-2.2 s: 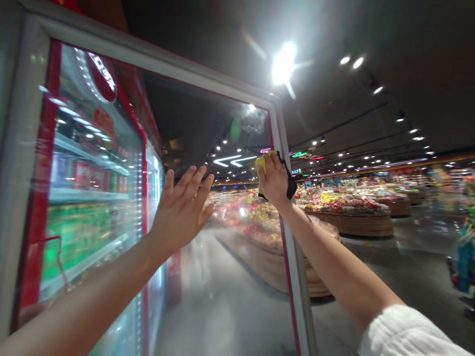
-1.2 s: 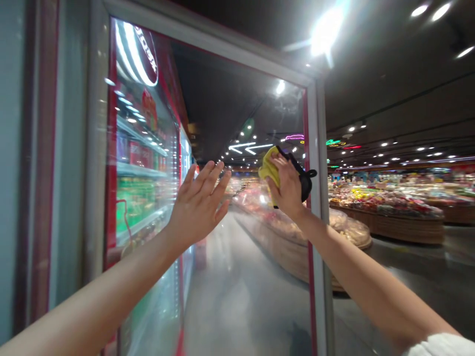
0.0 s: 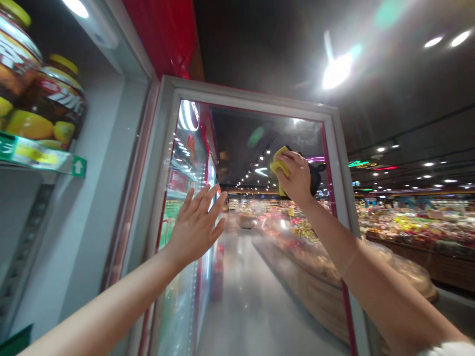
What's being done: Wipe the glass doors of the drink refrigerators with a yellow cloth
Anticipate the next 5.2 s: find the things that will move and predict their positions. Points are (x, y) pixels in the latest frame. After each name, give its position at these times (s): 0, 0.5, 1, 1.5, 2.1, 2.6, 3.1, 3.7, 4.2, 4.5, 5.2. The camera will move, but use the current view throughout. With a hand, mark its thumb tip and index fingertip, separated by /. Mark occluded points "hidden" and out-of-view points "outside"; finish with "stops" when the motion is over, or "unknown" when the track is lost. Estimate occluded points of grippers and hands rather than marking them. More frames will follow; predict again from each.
yellow and black cleaning cloth: (292, 171) (271, 164) (253, 167) (237, 176) (207, 202) (200, 200) (194, 190) (198, 202) (225, 222) (239, 206) (264, 228)
left hand: (223, 217)/(230, 194) (212, 216)/(217, 191) (202, 218)/(206, 193) (192, 221)/(196, 197) (166, 239)/(173, 212) (147, 249)/(154, 213) (144, 254)/(150, 216) (142, 266)/(153, 228) (167, 246)/(175, 211) (185, 238)/(193, 209) (217, 240)/(226, 213)
right hand: (277, 172)/(271, 160) (255, 169)/(251, 157) (237, 173)/(232, 164) (223, 187)/(215, 174) (191, 213)/(179, 204) (181, 215)/(169, 209) (178, 206)/(164, 198) (178, 221)/(167, 211) (203, 237)/(192, 223) (222, 225)/(214, 210) (252, 235)/(242, 219)

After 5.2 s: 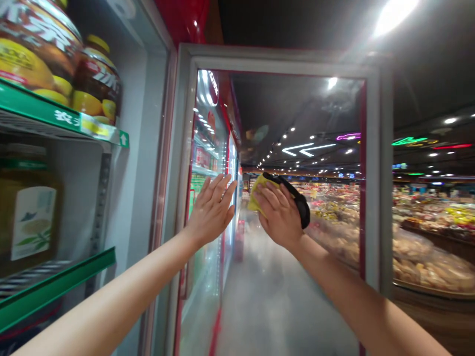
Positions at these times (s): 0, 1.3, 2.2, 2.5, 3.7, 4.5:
yellow and black cleaning cloth: (275, 198) (346, 203) (364, 207) (361, 185) (335, 223) (283, 212)
left hand: (232, 205)/(240, 182) (275, 211)/(290, 193) (298, 215)/(315, 196) (296, 216)/(312, 199) (270, 231)/(279, 212) (244, 234)/(254, 214)
right hand: (264, 203)/(255, 189) (327, 200)/(328, 183) (351, 203)/(356, 183) (351, 182)/(354, 164) (318, 224)/(312, 205) (274, 221)/(265, 203)

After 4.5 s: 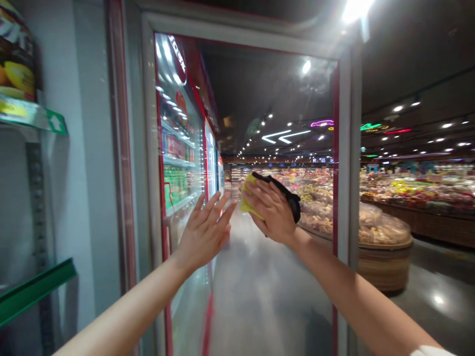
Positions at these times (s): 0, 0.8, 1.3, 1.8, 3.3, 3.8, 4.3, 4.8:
yellow and black cleaning cloth: (266, 199) (252, 196) (223, 204) (199, 223) (189, 250) (214, 228) (245, 226) (282, 222)
left hand: (228, 226)/(237, 204) (194, 243)/(200, 218) (174, 254)/(185, 227) (159, 267)/(171, 238) (133, 285)/(148, 258) (154, 278)/(169, 250) (193, 262)/(202, 235) (211, 254)/(218, 232)
right hand: (258, 209)/(247, 192) (239, 205)/(230, 191) (213, 215)/(200, 206) (190, 238)/(174, 235) (174, 266)/(158, 263) (200, 252)/(186, 244) (231, 244)/(219, 233) (263, 230)/(259, 213)

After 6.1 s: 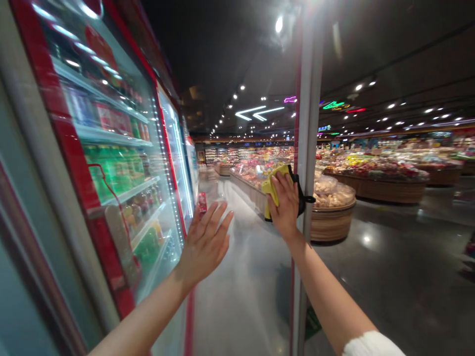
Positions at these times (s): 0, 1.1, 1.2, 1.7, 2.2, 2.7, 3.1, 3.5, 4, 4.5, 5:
yellow and black cleaning cloth: (281, 191) (290, 224) (289, 223) (286, 214) (269, 219) (242, 226) (217, 251) (185, 266) (157, 276) (142, 307) (147, 316)
left hand: (226, 234)/(234, 213) (232, 244)/(240, 223) (228, 246)/(237, 225) (213, 257)/(218, 235) (182, 271)/(188, 250) (147, 286)/(151, 261) (123, 304)/(129, 277) (104, 325)/(111, 294) (65, 355)/(76, 316) outside/(64, 323) outside/(80, 337)
right hand: (268, 200)/(269, 182) (283, 223)/(286, 206) (281, 224)/(285, 207) (275, 219)/(275, 203) (257, 223)/(258, 206) (226, 235)/(222, 219) (203, 265)/(187, 260) (169, 286)/(151, 282) (136, 299)/(112, 300) (111, 339)/(100, 340) (125, 346)/(103, 350)

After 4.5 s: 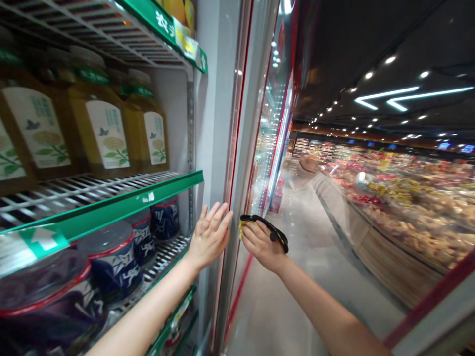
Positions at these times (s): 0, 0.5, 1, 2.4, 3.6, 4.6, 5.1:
yellow and black cleaning cloth: (260, 229) (259, 237) (265, 237) (348, 247) (402, 234) (427, 236) (456, 244)
left hand: (226, 229)/(235, 211) (228, 244)/(237, 222) (234, 239)/(244, 220) (291, 234)/(313, 225) (344, 243)/(367, 227) (338, 243)/(369, 231) (399, 260)/(432, 244)
right hand: (245, 234)/(240, 231) (247, 244)/(239, 237) (256, 246)/(247, 236) (336, 246)/(336, 229) (383, 236)/(396, 220) (419, 244)/(424, 222) (438, 254)/(445, 234)

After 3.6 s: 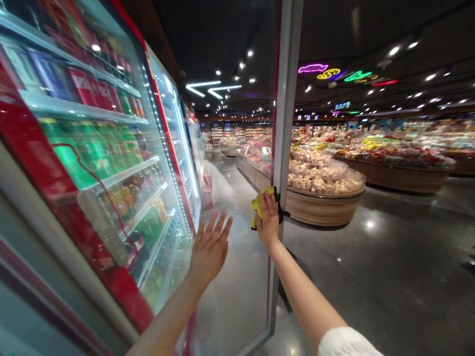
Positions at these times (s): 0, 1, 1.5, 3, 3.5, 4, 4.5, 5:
yellow and black cleaning cloth: (265, 206) (271, 204) (287, 200) (288, 131) (281, 198) (279, 232) (269, 221) (260, 231)
left hand: (226, 240)/(233, 220) (222, 244)/(233, 224) (261, 233)/(270, 212) (272, 165)/(277, 141) (267, 210)/(274, 191) (260, 256)/(268, 235) (248, 250)/(251, 227) (241, 261)/(242, 236)
right hand: (257, 213)/(259, 197) (271, 211)/(266, 195) (283, 210)/(280, 196) (286, 143)/(279, 125) (279, 208)/(273, 197) (279, 240)/(272, 230) (270, 231)/(270, 213) (257, 242)/(257, 226)

